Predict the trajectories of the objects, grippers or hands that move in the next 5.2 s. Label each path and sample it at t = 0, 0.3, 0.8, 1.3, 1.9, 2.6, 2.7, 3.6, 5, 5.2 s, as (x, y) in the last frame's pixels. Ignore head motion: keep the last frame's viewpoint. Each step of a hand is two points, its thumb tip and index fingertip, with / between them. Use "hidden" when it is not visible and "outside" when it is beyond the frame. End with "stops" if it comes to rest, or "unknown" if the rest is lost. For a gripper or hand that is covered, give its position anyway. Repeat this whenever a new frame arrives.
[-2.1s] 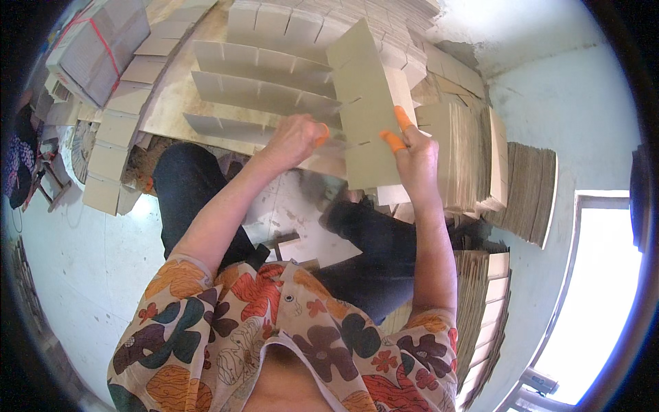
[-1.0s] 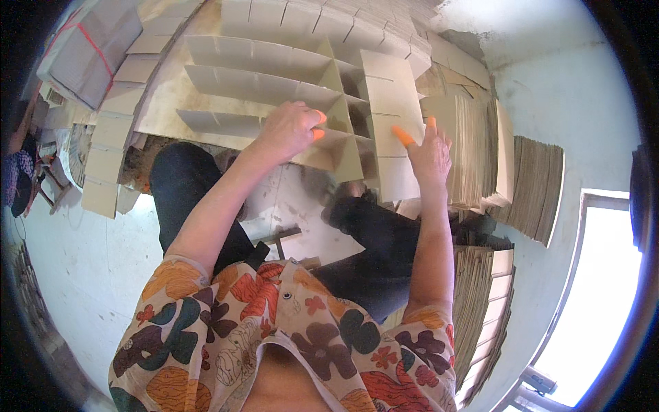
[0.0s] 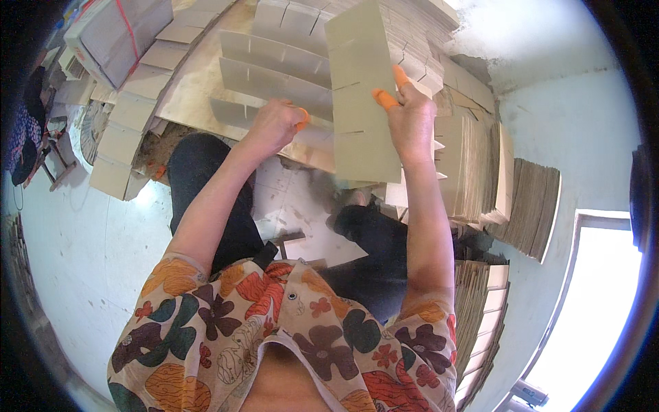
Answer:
cardboard divider grid: (293, 91) (299, 92) (298, 89) (313, 99) (315, 98) (270, 79) (269, 78) (310, 97) (246, 89) (241, 89)
short slotted cardboard strip: (364, 95) (349, 100) (331, 105) (331, 112) stops
short slotted cardboard strip: hidden (414, 130) (414, 130) (412, 138) (458, 141) (303, 83) (300, 82) (283, 82) stops
short slotted cardboard strip: hidden hidden hidden hidden (409, 133) (409, 133) (409, 133) (409, 133) (284, 62) (278, 59)
left hand: (299, 123)/(299, 124) (301, 124)/(300, 121) (304, 121)/(302, 120) (304, 121)/(306, 116) (297, 121)/(300, 109) (267, 111)/(269, 112) (267, 111)/(269, 111) (271, 111)/(274, 105) (241, 100)/(243, 90) (243, 100)/(244, 90)
right hand: (380, 97)/(398, 72) (357, 91)/(369, 69) (326, 102)/(334, 95) (419, 151)/(442, 154) (476, 146)/(477, 145) (320, 68)/(327, 53) (317, 69)/(323, 54) (418, 130)/(446, 126) (302, 46)/(314, 32) (290, 38)/(301, 28)

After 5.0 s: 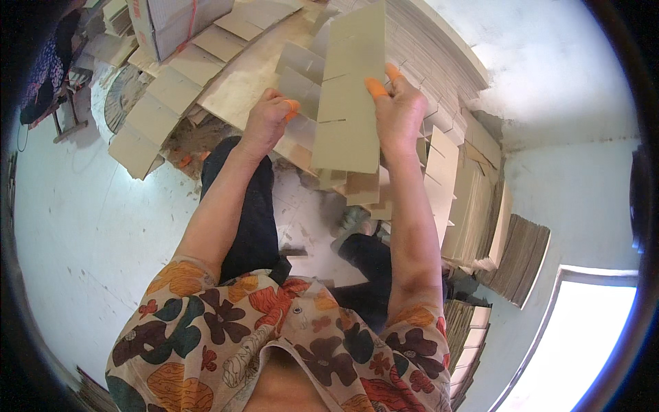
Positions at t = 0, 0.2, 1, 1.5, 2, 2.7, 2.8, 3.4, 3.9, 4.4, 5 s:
cardboard divider grid: (309, 108) (307, 109) (372, 125) (359, 123) (344, 132) (338, 137) (330, 122) (201, 29) (196, 45) stops
short slotted cardboard strip: (350, 95) (343, 89) (319, 99) (309, 106) hidden hidden hidden hidden hidden hidden hidden
short slotted cardboard strip: (441, 180) (441, 180) (441, 180) (441, 180) (441, 180) (433, 189) (469, 192) (458, 207) (489, 201) (484, 161) (485, 154)
long slotted cardboard strip: hidden hidden hidden hidden hidden hidden hidden hidden (392, 88) (388, 91) (380, 110)
left hand: (293, 115)/(298, 106) (295, 115)/(300, 107) (295, 115)/(302, 106) (295, 116)/(301, 106) (307, 131)/(343, 104) (331, 111)/(332, 104) (322, 105)/(320, 96) (180, 54)/(183, 39) (272, 65)/(265, 51) (431, 124)/(440, 115) (433, 141)/(434, 142)
right hand: (374, 86)/(386, 76) (363, 75)/(373, 67) (325, 78)/(330, 69) (310, 95)/(316, 93) (361, 123)/(369, 129) (442, 208)/(453, 203) (468, 209)/(472, 215) (472, 210)/(472, 213) (498, 206)/(506, 207) (485, 172)/(499, 168) (483, 167)/(501, 162)

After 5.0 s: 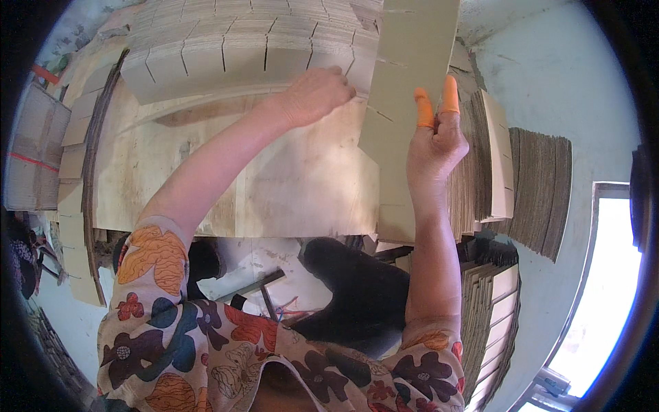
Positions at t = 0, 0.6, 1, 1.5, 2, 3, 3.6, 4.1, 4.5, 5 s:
short slotted cardboard strip: (407, 82) (396, 77) (390, 76) (385, 76) (380, 80) (388, 83) (388, 81) (382, 93) (378, 96) (380, 101)
long slotted cardboard strip: (242, 101) (244, 122) (239, 131) (242, 133) (243, 122) (288, 151) (292, 163) (290, 163) (287, 175) (291, 180)
long slotted cardboard strip: hidden hidden hidden hidden hidden (248, 70) (242, 76) (264, 114) (279, 128) (283, 129)
left hand: (334, 95)/(337, 94) (351, 124)/(357, 121) (336, 123)/(343, 119) (342, 126)/(345, 123) (341, 129)/(343, 124) (334, 85)/(328, 63) (321, 66)/(324, 63) (348, 95)/(353, 88) (322, 56)/(324, 36) (313, 51)/(317, 50)
right hand: (424, 101)/(451, 79) (401, 122)/(430, 81) (387, 137)/(416, 90) (386, 134)/(417, 92) (380, 135)/(407, 93) (385, 148)/(413, 105) (384, 149)/(417, 103) (380, 156)/(398, 110) (380, 164)/(403, 119) (383, 170)/(402, 128)

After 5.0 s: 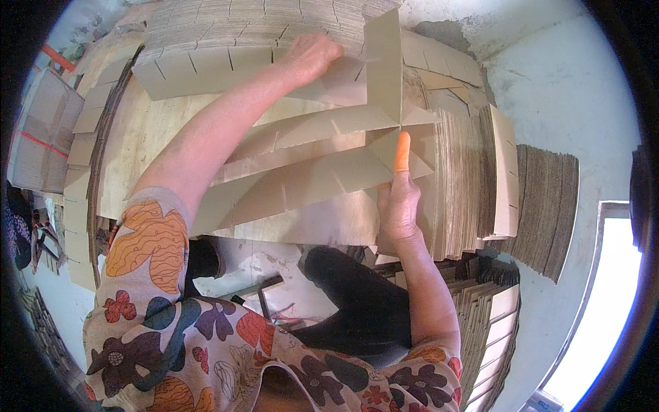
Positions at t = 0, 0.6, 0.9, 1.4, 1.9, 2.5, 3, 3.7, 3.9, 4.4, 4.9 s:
short slotted cardboard strip: (385, 111) (390, 113) (388, 116) (388, 117) (390, 121) (381, 125) (369, 134) (341, 152) (338, 152) (359, 161) (359, 161)
long slotted cardboard strip: (293, 185) (294, 192) (295, 192) (295, 193) (293, 199) (285, 206) (277, 209) (248, 217) (247, 206) (255, 196) (255, 196)
long slotted cardboard strip: (288, 134) (288, 140) (291, 140) (292, 141) (286, 153) (273, 166) (264, 178) (237, 192) (237, 190) stops
long slotted cardboard strip: (247, 70) (245, 70) (248, 68) (247, 72) (244, 80) (248, 91) (228, 115) (213, 132) (209, 133) (243, 122) (238, 135)
short slotted cardboard strip: hidden hidden hidden hidden hidden hidden hidden hidden hidden (420, 165) (424, 179)
left hand: (323, 59)/(327, 58) (328, 60)/(334, 58) (333, 63)/(341, 58) (322, 67)/(333, 62) (321, 71)/(327, 71) (327, 76)/(328, 79) (309, 88)/(310, 85) (296, 110)/(295, 108) (297, 121)/(299, 107) (187, 137)/(194, 119) (175, 150)/(173, 124)
right hand: (386, 180)/(406, 139) (391, 185)/(414, 141) (391, 186)/(413, 142) (390, 187)/(412, 143) (394, 195)/(417, 148) (392, 205)/(403, 150) (389, 209)/(393, 154) (356, 211)/(358, 163) (364, 202)/(358, 163) (410, 201)/(432, 175) (434, 202)/(452, 196)

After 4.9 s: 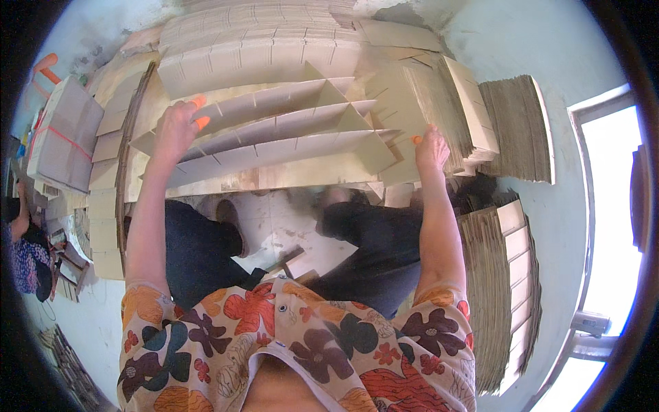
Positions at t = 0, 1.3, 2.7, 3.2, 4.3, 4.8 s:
long slotted cardboard strip: (268, 154) (266, 163) (268, 168) (268, 168) (262, 166) (263, 166)
long slotted cardboard strip: (252, 106) (237, 103) (232, 112) (238, 107) (233, 109) (233, 109)
short slotted cardboard strip: (404, 122) (328, 96) (332, 109) (311, 122) hidden hidden
short slotted cardboard strip: hidden hidden hidden (391, 120) (320, 99) (277, 115)
left hand: (204, 120)/(202, 100) (274, 161)/(272, 152) (260, 93)/(265, 89) (262, 91)/(265, 84) (265, 169)/(261, 154) (266, 160)/(267, 154)
right hand: (417, 138)/(430, 130) (357, 119)/(359, 83) (365, 133)/(362, 100) (339, 147)/(336, 129) (354, 121)/(362, 79) (311, 130)/(302, 94)

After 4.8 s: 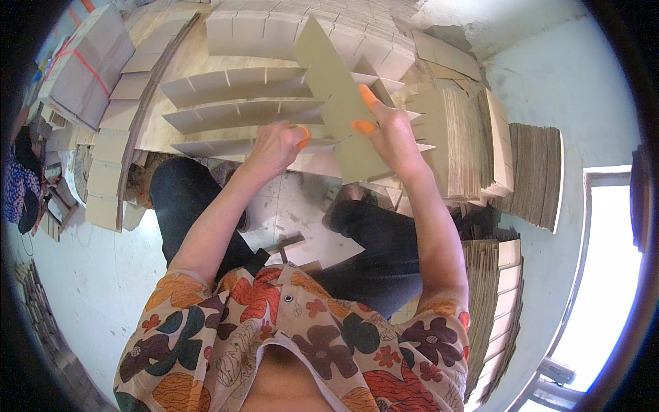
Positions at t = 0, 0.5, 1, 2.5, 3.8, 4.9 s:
short slotted cardboard strip: (338, 101) (318, 110) (326, 112) (326, 112) (326, 112) hidden
short slotted cardboard strip: (430, 139) (430, 139) (428, 140) (297, 92) (284, 112) (284, 112)
short slotted cardboard strip: hidden hidden hidden (429, 141) (429, 141) (341, 70)
left hand: (302, 142)/(305, 135) (303, 141)/(306, 134) (300, 140)/(302, 123) (272, 139)/(273, 134) (270, 146)/(272, 127) (228, 144)/(229, 136)
right hand: (361, 125)/(362, 88) (338, 144)/(340, 116) (438, 163)/(451, 159) (331, 121)/(342, 90) (448, 156)/(458, 148) (388, 113)/(414, 81)

